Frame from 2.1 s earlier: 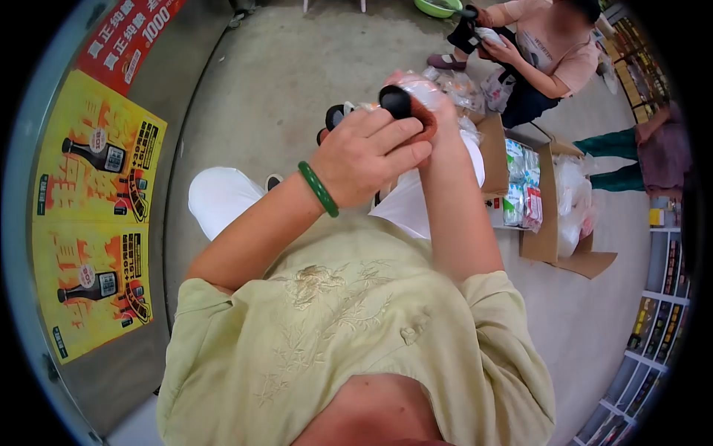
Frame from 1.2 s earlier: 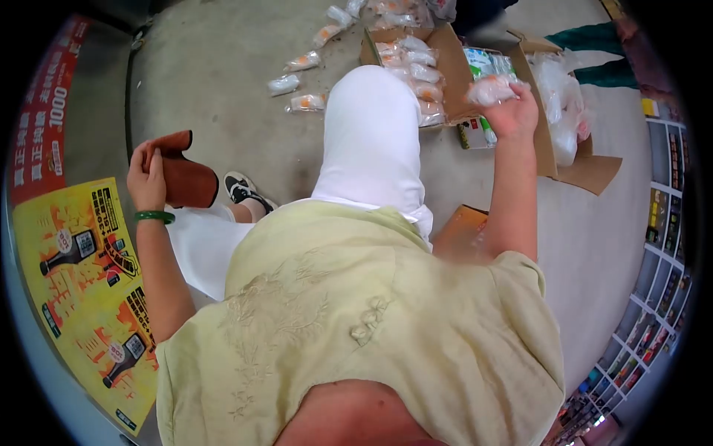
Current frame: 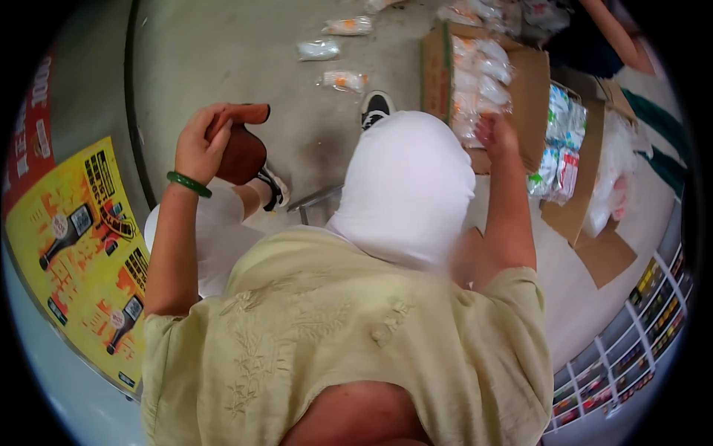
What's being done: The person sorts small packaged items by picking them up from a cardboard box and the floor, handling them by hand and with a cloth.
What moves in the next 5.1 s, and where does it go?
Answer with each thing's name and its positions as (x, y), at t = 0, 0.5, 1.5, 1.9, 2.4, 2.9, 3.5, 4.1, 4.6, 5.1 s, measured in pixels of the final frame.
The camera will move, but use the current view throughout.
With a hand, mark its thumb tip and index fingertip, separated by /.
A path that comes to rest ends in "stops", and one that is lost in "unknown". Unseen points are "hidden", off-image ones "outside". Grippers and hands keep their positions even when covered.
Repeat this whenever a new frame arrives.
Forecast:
orange-brown cloth with black backing: (239, 145) (222, 116) (239, 128) (242, 163) (108, 405) (148, 283) (112, 383) (267, 295) (191, 399) (263, 344)
clear packet with white contents and orange label: (343, 80) (343, 80) (353, 49) outside (171, 307) (192, 323) (164, 386) outside (186, 357) (266, 209)
left hand: (225, 123)/(226, 107) (209, 110)/(212, 95) (229, 108)/(235, 102) (184, 150)/(203, 126) (149, 416)/(79, 388) (92, 269)/(83, 243) unknown
right hand: (488, 110)/(482, 114) (350, 75)/(353, 64) (358, 69)/(364, 59) (351, 72)/outside (167, 313)/(110, 252) (179, 328)/(150, 298) (184, 425)/(96, 320) unknown

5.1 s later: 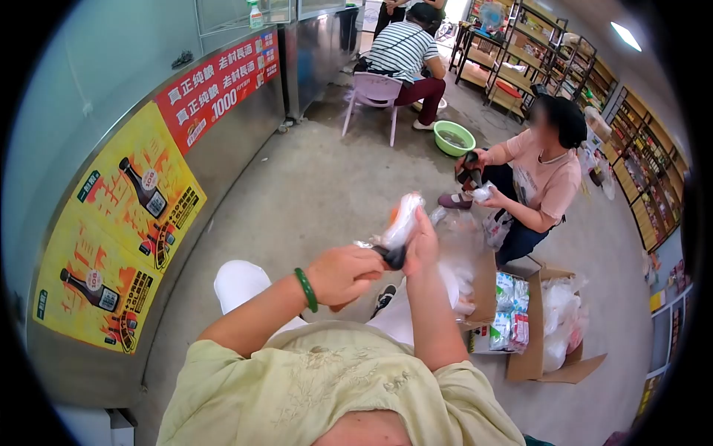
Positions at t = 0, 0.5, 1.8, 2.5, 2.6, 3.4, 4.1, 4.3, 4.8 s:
orange-brown cloth with black backing: (384, 258) (371, 255) (382, 238) (350, 272) (353, 275) (350, 283) (343, 283) (339, 280) (329, 274)
clear packet with white contents and orange label: (402, 222) (384, 268) (394, 250) (430, 245) stops
left hand: (367, 276)/(380, 272) (375, 261)/(388, 247) (358, 259)/(378, 237) (350, 254)/(359, 245) (353, 257)/(363, 249) (351, 268)/(360, 260) (343, 267)/(352, 260) (341, 262)/(349, 255) (325, 252)/(331, 247)
right hand: (422, 207)/(411, 197) (397, 219)/(372, 217) (410, 224)/(394, 220) (443, 239)/(431, 229) stops

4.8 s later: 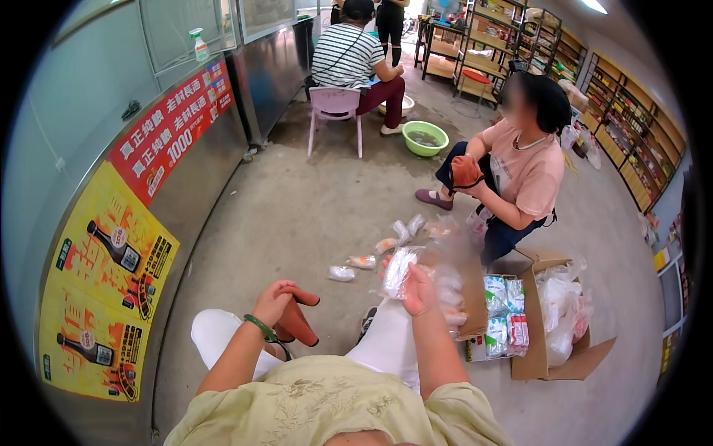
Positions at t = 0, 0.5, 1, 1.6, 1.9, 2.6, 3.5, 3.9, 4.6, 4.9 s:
orange-brown cloth with black backing: (296, 316) (261, 294) (258, 279) (252, 286) stops
clear packet with white contents and orange label: (399, 272) (400, 273) (393, 273) (377, 266) (383, 268) stops
left hand: (288, 294)/(294, 287) (252, 272)/(257, 264) (249, 257)/(253, 253) (241, 264)/(244, 259) stops
right hand: (409, 264)/(401, 255) (411, 265)/(399, 255) (405, 264)/(393, 256) (385, 257)/(374, 252) (391, 260)/(379, 254) (394, 260)/(383, 254) stops

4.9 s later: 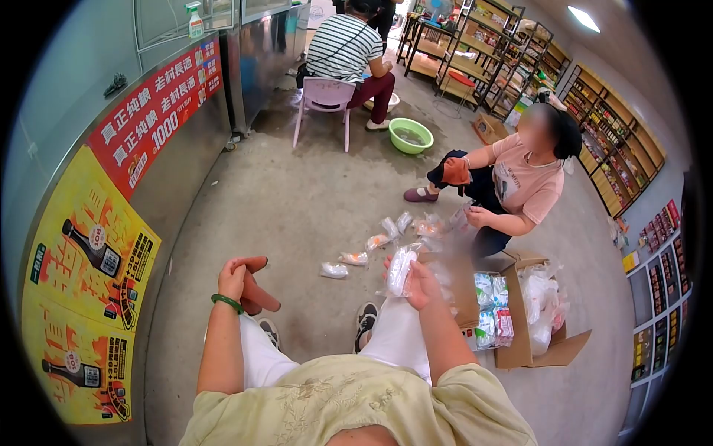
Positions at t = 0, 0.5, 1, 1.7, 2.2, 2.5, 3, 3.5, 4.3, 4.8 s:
orange-brown cloth with black backing: (255, 289) (256, 290) (255, 289) (255, 290) (256, 290) (256, 290) (257, 290) (256, 291) (262, 299) (308, 322)

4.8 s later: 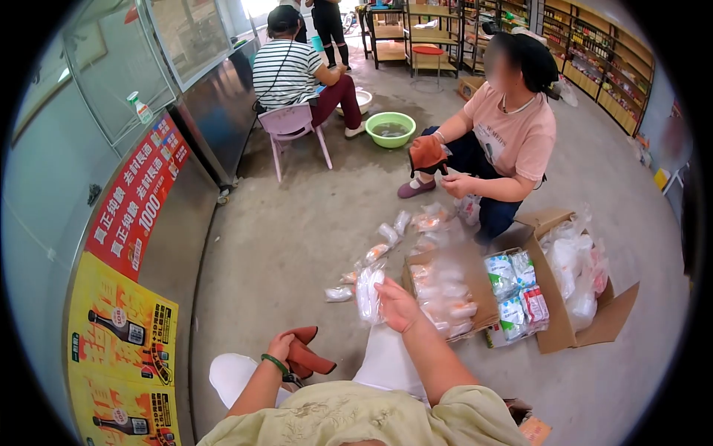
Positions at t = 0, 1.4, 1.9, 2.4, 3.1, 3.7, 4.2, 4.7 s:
orange-brown cloth with black backing: (305, 355) (228, 331) stops
left hand: (292, 334)/(297, 331) (203, 319)/(214, 317) stops

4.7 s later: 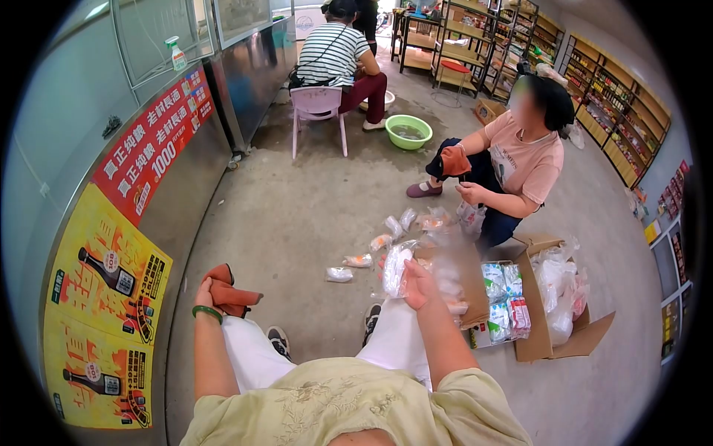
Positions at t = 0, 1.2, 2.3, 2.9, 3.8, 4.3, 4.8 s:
orange-brown cloth with black backing: (230, 292) (307, 286) (333, 275) (294, 304) (308, 307) (355, 295) (310, 296)
clear packet with white contents and orange label: (397, 270) (336, 286) (342, 295) (355, 266) (330, 285) (395, 235) (440, 317)
left hand: (206, 275)/(215, 275) (294, 273)/(297, 259) (325, 300)/(333, 276) (277, 287)/(283, 269) (306, 282)/(310, 270) (343, 283)/(343, 271) (306, 278)/(303, 274)
right hand: (406, 261)/(393, 254) (346, 264)/(325, 269) (344, 265)/(325, 261) (357, 248)/(355, 243) (330, 289)/(337, 280) (417, 230)/(402, 221) (449, 304)/(445, 306)

